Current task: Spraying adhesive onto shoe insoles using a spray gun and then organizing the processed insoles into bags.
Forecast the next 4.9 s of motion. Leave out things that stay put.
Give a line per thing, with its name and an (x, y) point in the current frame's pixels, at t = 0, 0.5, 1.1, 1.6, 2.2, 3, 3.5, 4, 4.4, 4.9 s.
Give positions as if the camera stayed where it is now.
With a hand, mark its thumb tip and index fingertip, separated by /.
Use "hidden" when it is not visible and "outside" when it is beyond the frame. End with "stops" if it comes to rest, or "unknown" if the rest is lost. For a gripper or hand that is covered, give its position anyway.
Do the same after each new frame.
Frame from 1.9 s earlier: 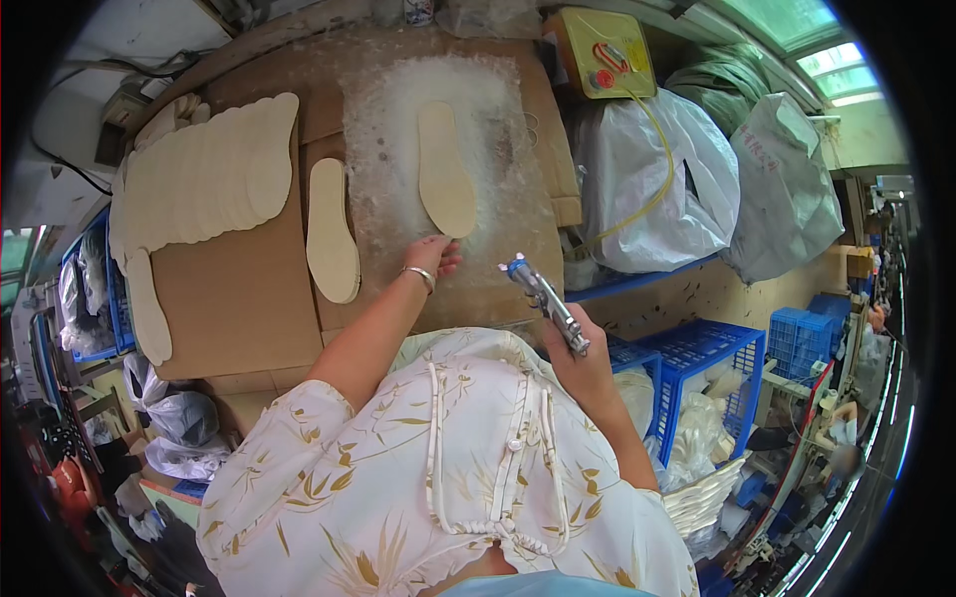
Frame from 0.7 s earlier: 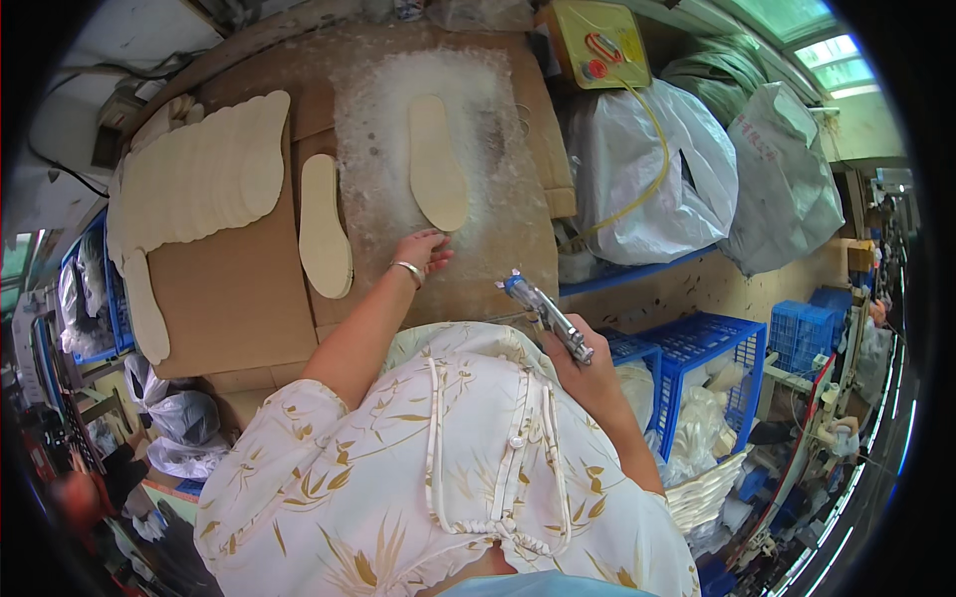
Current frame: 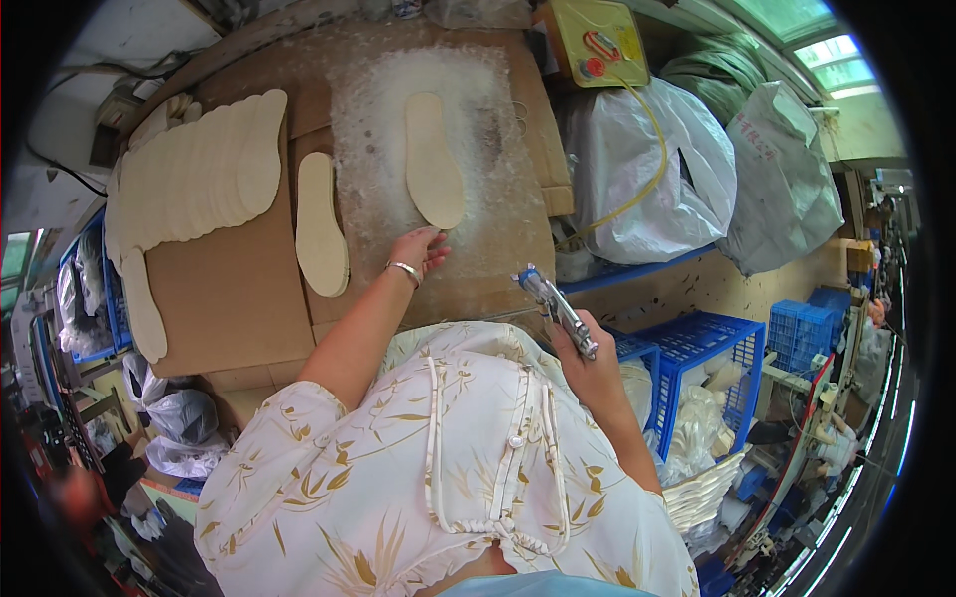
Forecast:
metal spray gun with blue nozzle: (557, 307) (573, 288) (482, 242) (460, 241) (475, 255) (547, 270) (520, 230) (523, 206) (523, 219) (529, 228)
cream insole: (432, 161) (426, 162) (173, 279) (159, 297) (151, 299) stops
cream insole: (318, 225) (318, 225) (318, 225) (318, 225) (320, 223) (428, 151) (432, 163) stops
left hand: (435, 231)/(436, 230) (424, 214)/(423, 210) (187, 332)/(186, 325) (170, 351)/(171, 346) (325, 248)/(299, 236) (407, 166)/(404, 166) (426, 211)/(426, 220) (433, 218)/(434, 225) stops
right hand: (553, 331)/(560, 324) (567, 320)/(565, 309) (487, 269)/(488, 272) (466, 269)/(471, 276) (472, 282)/(478, 275) (544, 291)/(545, 285) (517, 252)/(523, 242) (512, 229)/(525, 228) (517, 240)/(529, 237) (520, 253)/(530, 245)

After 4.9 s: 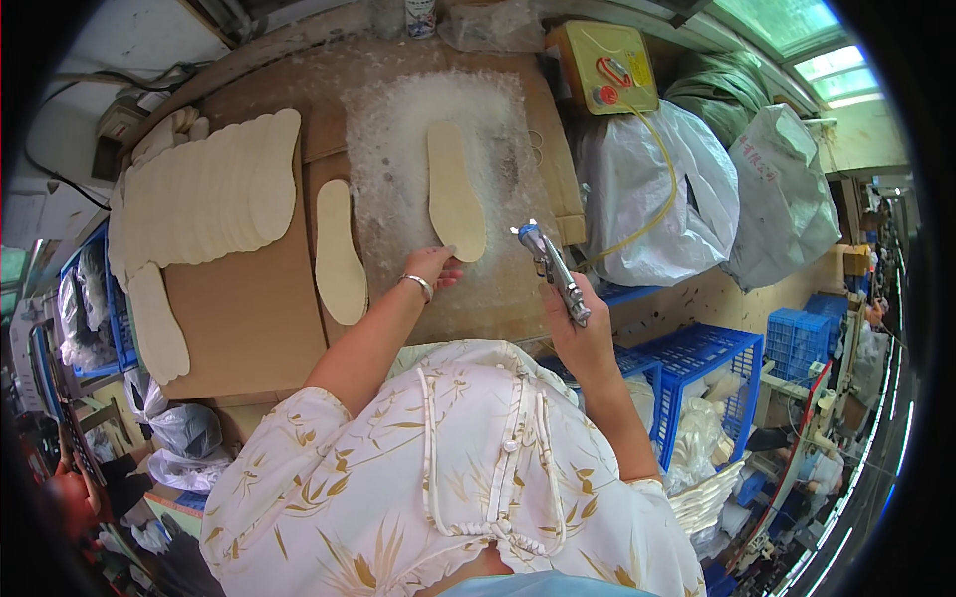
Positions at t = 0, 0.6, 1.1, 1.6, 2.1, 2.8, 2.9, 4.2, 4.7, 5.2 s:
metal spray gun with blue nozzle: (554, 269) (559, 283) (551, 308) (563, 305) (550, 330) (561, 337) (569, 336) (568, 344) (573, 333) (579, 312)
cream insole: (454, 193) (453, 193) (452, 192) (452, 191) (452, 191) (452, 192) (452, 192) (450, 191) (452, 191) (412, 193)
left hand: (452, 248)/(455, 254) (454, 252)/(457, 258) (454, 254)/(456, 259) (455, 255)/(457, 260) (453, 257)/(456, 261) (453, 257)/(455, 261) (453, 257)/(455, 261) (452, 265)/(455, 260) (446, 249)/(445, 249) (390, 239)/(391, 235)
right hand: (546, 293)/(554, 285) (550, 309)/(559, 300) (548, 332)/(556, 321) (555, 331)/(564, 323) (545, 355)/(553, 344) (559, 361)/(565, 353) (562, 360)/(571, 352) (563, 366)/(569, 360) (568, 356)/(572, 344) (576, 336)/(569, 335)

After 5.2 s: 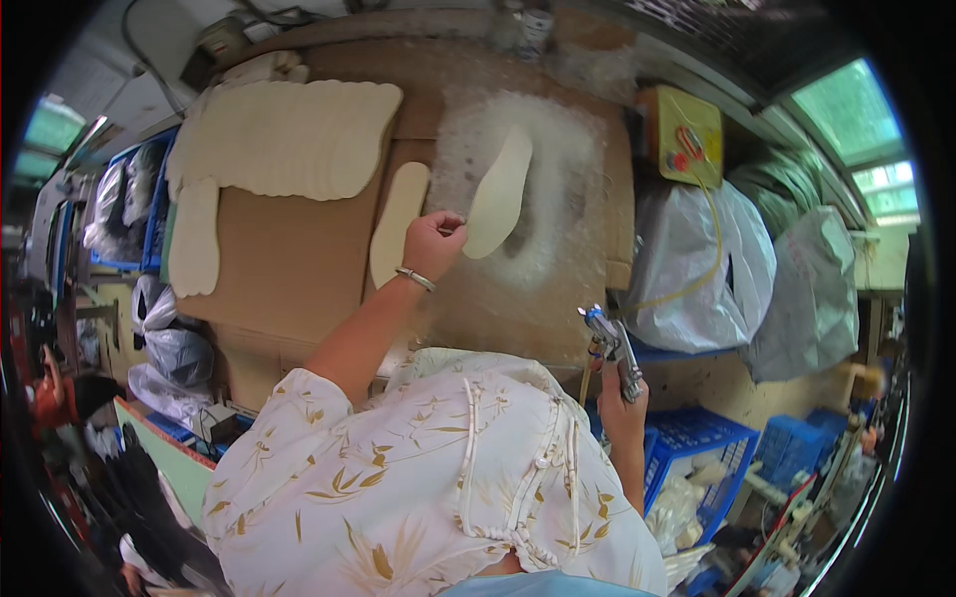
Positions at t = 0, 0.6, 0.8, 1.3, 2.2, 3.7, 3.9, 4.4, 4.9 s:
metal spray gun with blue nozzle: (614, 346) (550, 293) (544, 291) (553, 303) (586, 329) (604, 288) (603, 293) (601, 306) (600, 307)
cream insole: (500, 193) (230, 229) (225, 230) (213, 239) (216, 230) stops
cream insole: (397, 221) (397, 221) (397, 221) (397, 221) (403, 228) (518, 212) stops
left hand: (462, 231)/(463, 227) (222, 279)/(221, 274) (214, 281)/(213, 276) (199, 289)/(193, 290) (386, 240)/(378, 231) (505, 272)/(506, 277) stops
right hand: (606, 367)/(599, 366) (546, 315)/(546, 320) (542, 309)/(540, 320) (552, 321)/(553, 326) (580, 346)/(581, 344) (591, 309)/(598, 305) (591, 312)/(597, 309) (591, 326)/(598, 322) (589, 326)/(596, 319)

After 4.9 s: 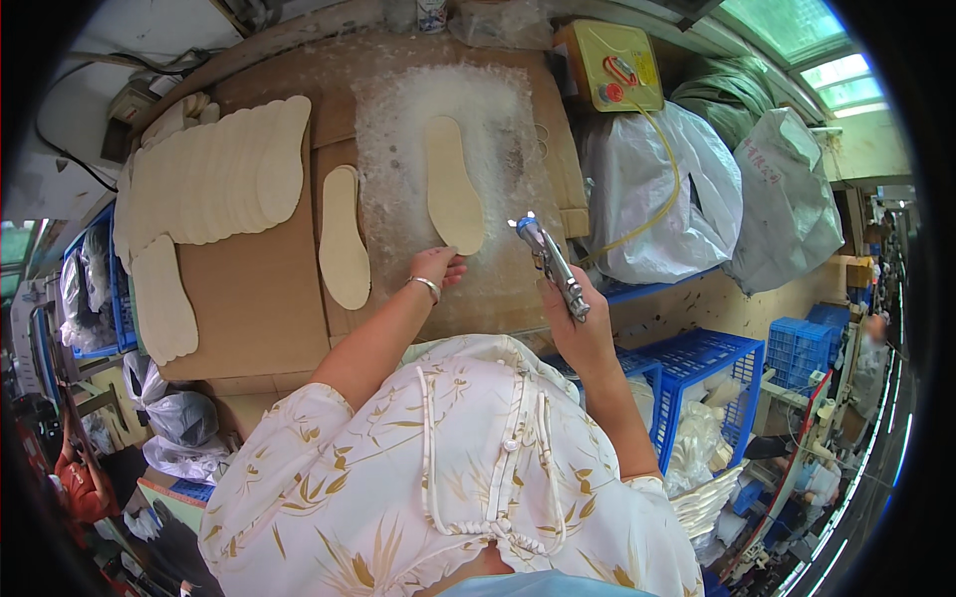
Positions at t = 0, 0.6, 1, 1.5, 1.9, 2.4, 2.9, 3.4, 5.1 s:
metal spray gun with blue nozzle: (551, 264) (556, 271) (565, 277) (549, 306) (551, 315) (566, 314) (552, 330) (570, 328) (581, 293)
right hand: (544, 288)/(551, 277) (550, 295)/(556, 286) (557, 303)/(564, 296) (549, 328)/(556, 320) (547, 339)/(556, 330) (561, 339)/(568, 332) (549, 351)/(556, 344) (564, 349)/(571, 345) (572, 318)/(574, 302)

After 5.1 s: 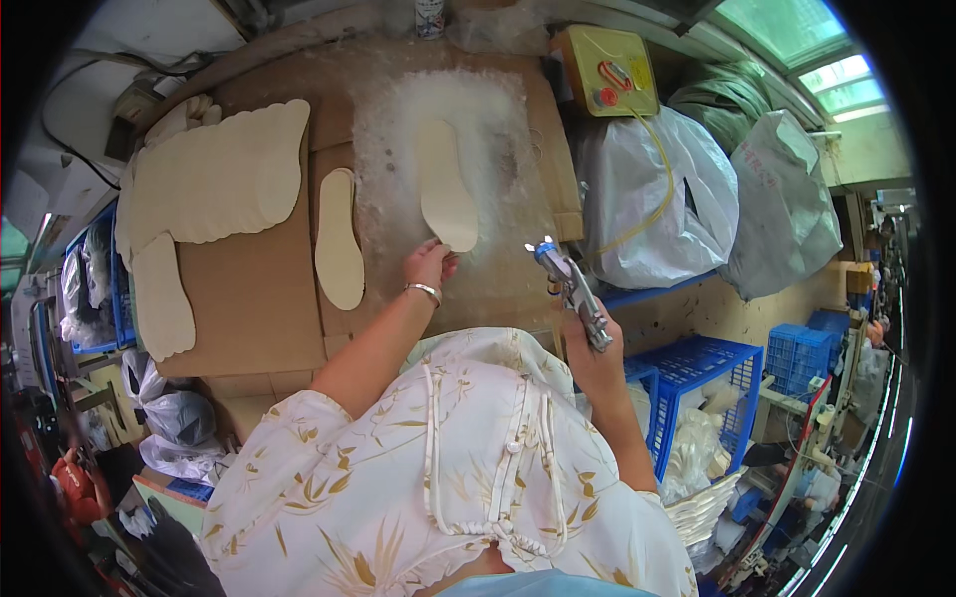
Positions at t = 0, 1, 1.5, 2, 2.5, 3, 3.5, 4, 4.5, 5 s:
metal spray gun with blue nozzle: (572, 288) (466, 257) (480, 268) (498, 276) (534, 285) (559, 298) (538, 224) (533, 229) (538, 247) (551, 246)
cream insole: (445, 188) (188, 278) (188, 278) (176, 282) stops
cream insole: (338, 240) (338, 240) (338, 240) (345, 232) (335, 230) (451, 181) stops
left hand: (445, 245)/(446, 242) (194, 335)/(192, 327) (189, 337)/(186, 338) (357, 267)/(327, 257) (326, 243)/(320, 232) (440, 202)/(438, 201) (449, 235)/(456, 238) (450, 240)/(455, 245) stops
right hand: (562, 313)/(565, 297) (469, 280)/(476, 284) (481, 283)/(482, 288) (498, 298)/(499, 289) (532, 307)/(533, 295) (555, 318)/(556, 310) (527, 245)/(539, 242) (525, 252)/(534, 248) (532, 268)/(539, 263) (542, 266)/(550, 262)

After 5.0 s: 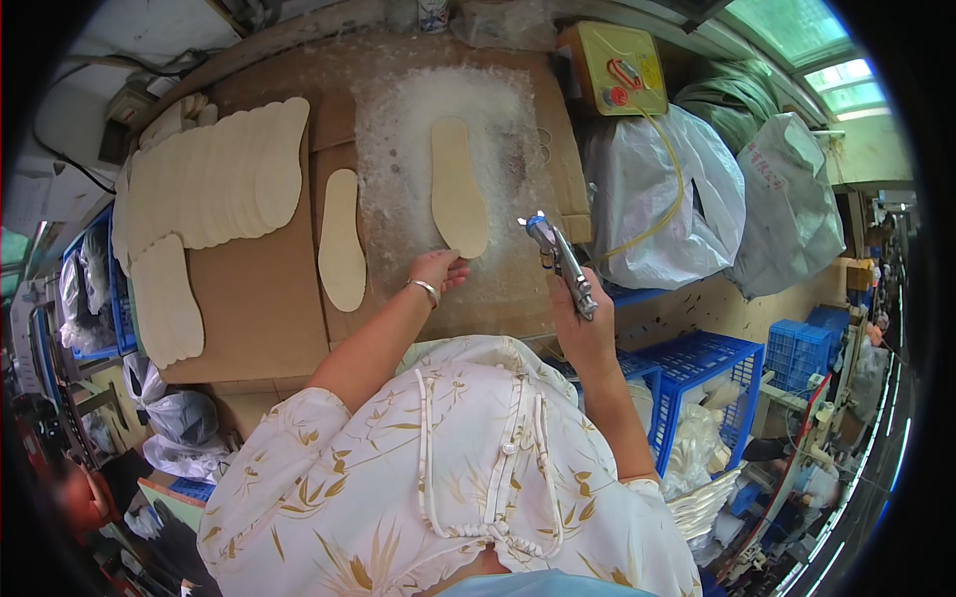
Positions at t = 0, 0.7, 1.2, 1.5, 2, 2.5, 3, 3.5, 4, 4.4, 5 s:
metal spray gun with blue nozzle: (562, 261) (555, 273) (554, 288) (549, 303) (547, 317) (563, 321) (553, 334) (571, 329) (558, 339) (559, 342) (569, 310)
right hand: (553, 283)/(560, 278) (552, 296)/(560, 289) (549, 311)/(557, 305) (544, 327)/(554, 318) (543, 342)/(552, 332) (555, 345)/(564, 337) (548, 357)/(556, 347) (563, 352)/(571, 346) (555, 359)/(561, 354) (555, 361)/(562, 357) (562, 333)/(570, 327)

